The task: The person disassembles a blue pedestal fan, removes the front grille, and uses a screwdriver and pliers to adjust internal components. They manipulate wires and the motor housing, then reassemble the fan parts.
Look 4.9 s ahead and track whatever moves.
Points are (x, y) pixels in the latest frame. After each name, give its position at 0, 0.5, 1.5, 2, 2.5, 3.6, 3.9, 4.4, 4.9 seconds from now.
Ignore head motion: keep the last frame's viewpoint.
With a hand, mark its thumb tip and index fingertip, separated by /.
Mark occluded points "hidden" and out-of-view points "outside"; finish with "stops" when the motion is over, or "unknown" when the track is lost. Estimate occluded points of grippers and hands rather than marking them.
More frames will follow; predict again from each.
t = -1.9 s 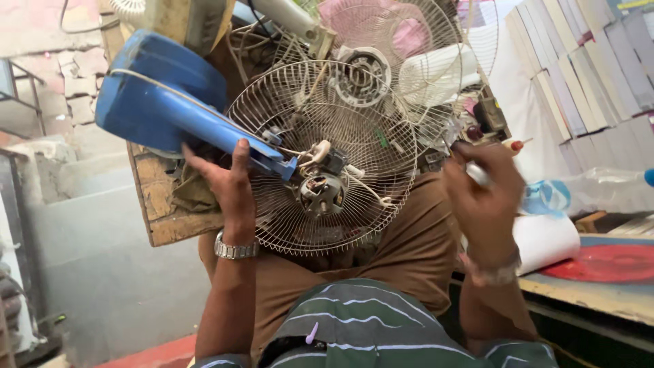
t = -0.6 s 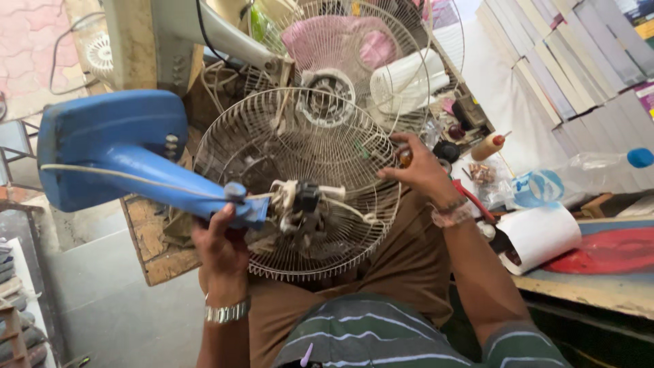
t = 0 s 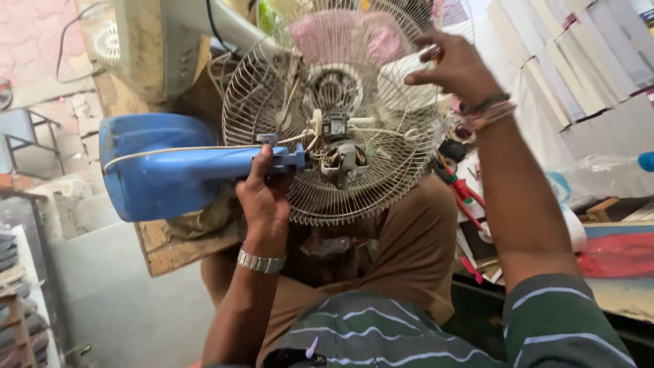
blue fan with wire grille: (274, 160) (274, 150) (280, 149) (280, 150) (279, 150) (272, 145) (275, 152) stops
orange-handled screwdriver: (433, 54) (415, 153) (367, 158) (366, 174) (365, 178) (415, 157) (426, 152) (423, 170) (416, 175)
left hand: (264, 150)/(266, 150) (265, 142)/(272, 138) (274, 140)/(281, 138) (274, 141)/(281, 138) (274, 141)/(281, 138) (261, 136)/(275, 130) (265, 142)/(278, 137) stops
right hand: (407, 81)/(416, 39) (509, 192)/(491, 172) (429, 187)/(419, 174) (415, 225)/(409, 204) (407, 237)/(400, 211) (321, 126)/(318, 141) (487, 154)/(464, 167) (512, 204)/(472, 192) (487, 215)/(453, 211)

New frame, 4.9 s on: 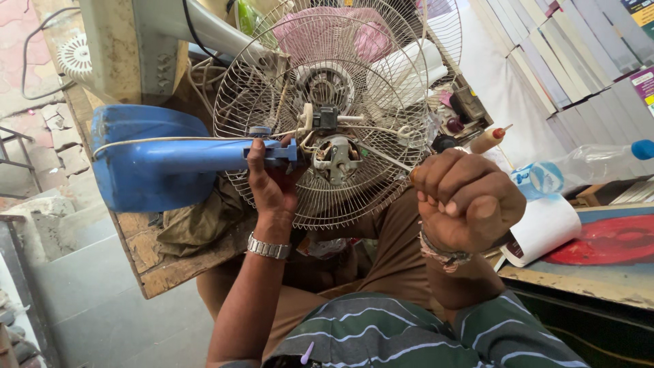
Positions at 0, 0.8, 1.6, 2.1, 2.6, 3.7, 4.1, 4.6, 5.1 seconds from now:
blue fan with wire grille: (266, 153) (265, 152) (262, 151) (266, 152) (258, 155) (259, 165) (252, 161) stops
orange-handled screwdriver: (414, 174) (371, 177) (374, 177) (379, 160) (450, 180) (473, 166) (467, 173) (456, 186) (456, 186)
red-handled pliers: (461, 197) (461, 197) (461, 197) (461, 197) (461, 197) (452, 172) (450, 169) (424, 208) (385, 266)
left hand: (256, 145)/(272, 138) (256, 145)/(268, 137) (253, 145)/(268, 137) (255, 148)/(269, 139) (245, 149)/(262, 141) (312, 223)/(316, 221) (340, 238)/(332, 232) (412, 276)/(436, 259) (340, 247)/(348, 233)
right hand: (488, 212)/(453, 207) (427, 220)/(399, 204) (444, 217)/(416, 212) (415, 217)/(417, 208) (469, 187)/(478, 171) (445, 188)/(447, 170) (452, 185)/(460, 170) (456, 236)/(451, 208) (402, 287)/(387, 239)

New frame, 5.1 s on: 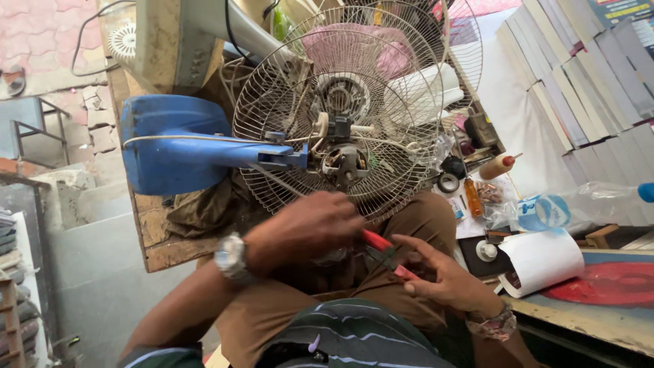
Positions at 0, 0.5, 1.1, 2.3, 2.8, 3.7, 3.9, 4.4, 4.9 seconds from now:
red-handled pliers: (393, 261) (427, 193) (445, 185) (519, 47) (535, 45) (349, 58) (312, 61) outside (513, 3)
red and green screwdriver: (332, 213) (272, 39) (289, 64) (286, 76) (290, 79) (291, 75) (301, 69) (273, 66) (288, 75)
left hand: (352, 236)/(361, 224) (275, 53)/(291, 31) (335, 113)/(337, 103) (328, 113)/(332, 109) (329, 116)/(333, 112) (328, 119)/(330, 116) (327, 117)/(328, 116) (318, 103)/(320, 100) (329, 117)/(332, 113)
right hand: (407, 287)/(396, 239) (426, 234)/(428, 201) (439, 220)/(443, 189) (483, 114)/(527, 44) (494, 105)/(541, 36) outside (390, 48)/(333, 3) (499, 23)/(487, 16) (483, 24)/(503, 46)

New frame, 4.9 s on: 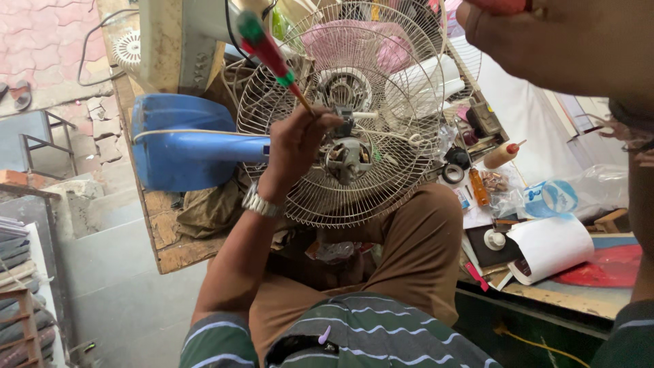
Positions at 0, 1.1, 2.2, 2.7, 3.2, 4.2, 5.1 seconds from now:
red-handled pliers: (499, 5) (473, 6) (262, 105) (318, 6) (324, 12) (334, 22) (429, 182)
red and green screwdriver: (289, 83) (248, 114) (243, 89) (240, 94) (246, 102) (334, 259) hidden
left hand: (330, 121)/(332, 117) (313, 127)/(311, 129) (309, 121)/(307, 118) (305, 117)/(304, 119) (309, 121)/(305, 126) (303, 117)/(298, 127) (308, 123)/(302, 122)
right hand: (472, 27)/(492, 46) (469, 14)/outside (336, 16)/outside (376, 31)/(391, 15) unknown

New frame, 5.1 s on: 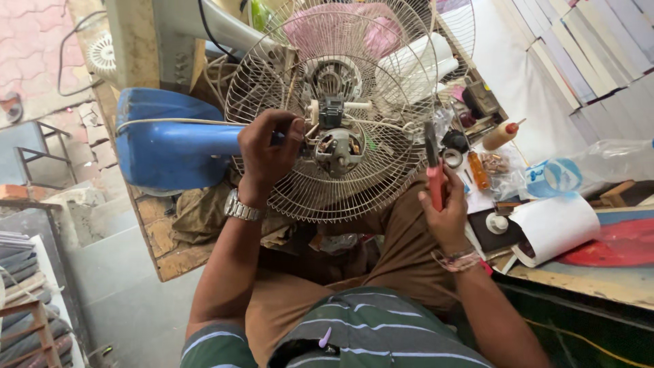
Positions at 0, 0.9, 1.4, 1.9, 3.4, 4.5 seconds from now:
orange-handled screwdriver: (474, 162) hidden hidden hidden (474, 156) (291, 193)
red-handled pliers: (434, 169) (483, 157) (478, 158) (482, 156) hidden hidden
left hand: (301, 118)/(295, 117) (362, 333)/(411, 313) outside/(458, 360) outside (308, 171)/(300, 124) (331, 157)/(301, 127)
right hand: (422, 192)/(443, 165) (456, 181)/(483, 157) (452, 183)/(474, 158) (455, 182)/(475, 156) (479, 178)/(488, 162) (468, 239)/(442, 201)

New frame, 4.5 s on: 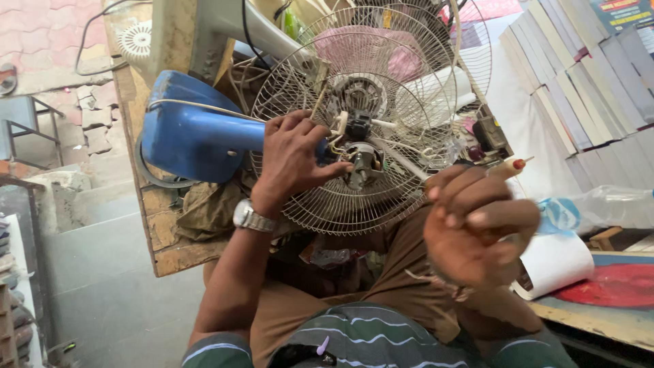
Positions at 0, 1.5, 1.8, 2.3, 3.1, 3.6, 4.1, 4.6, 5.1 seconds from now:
orange-handled screwdriver: (427, 181) (378, 187) (368, 164) (374, 171) (391, 193) (391, 192) (378, 185) (373, 174) (352, 175)
left hand: (352, 167)/(324, 134) (357, 158)/(325, 137) (340, 180)/(327, 139) (332, 167)/(326, 143) (355, 160)/(333, 143) (358, 156)/(336, 140) (357, 158)/(335, 141) (354, 154)/(332, 145) (350, 158)/(332, 146)
right hand: (508, 254)/(480, 216) (403, 244)/(393, 218) (375, 215)/(367, 208) (373, 217)/(380, 216) (440, 250)/(418, 232) (444, 253)/(420, 232) (422, 241)/(399, 215) (394, 190)/(377, 178) (335, 271)/(366, 249)

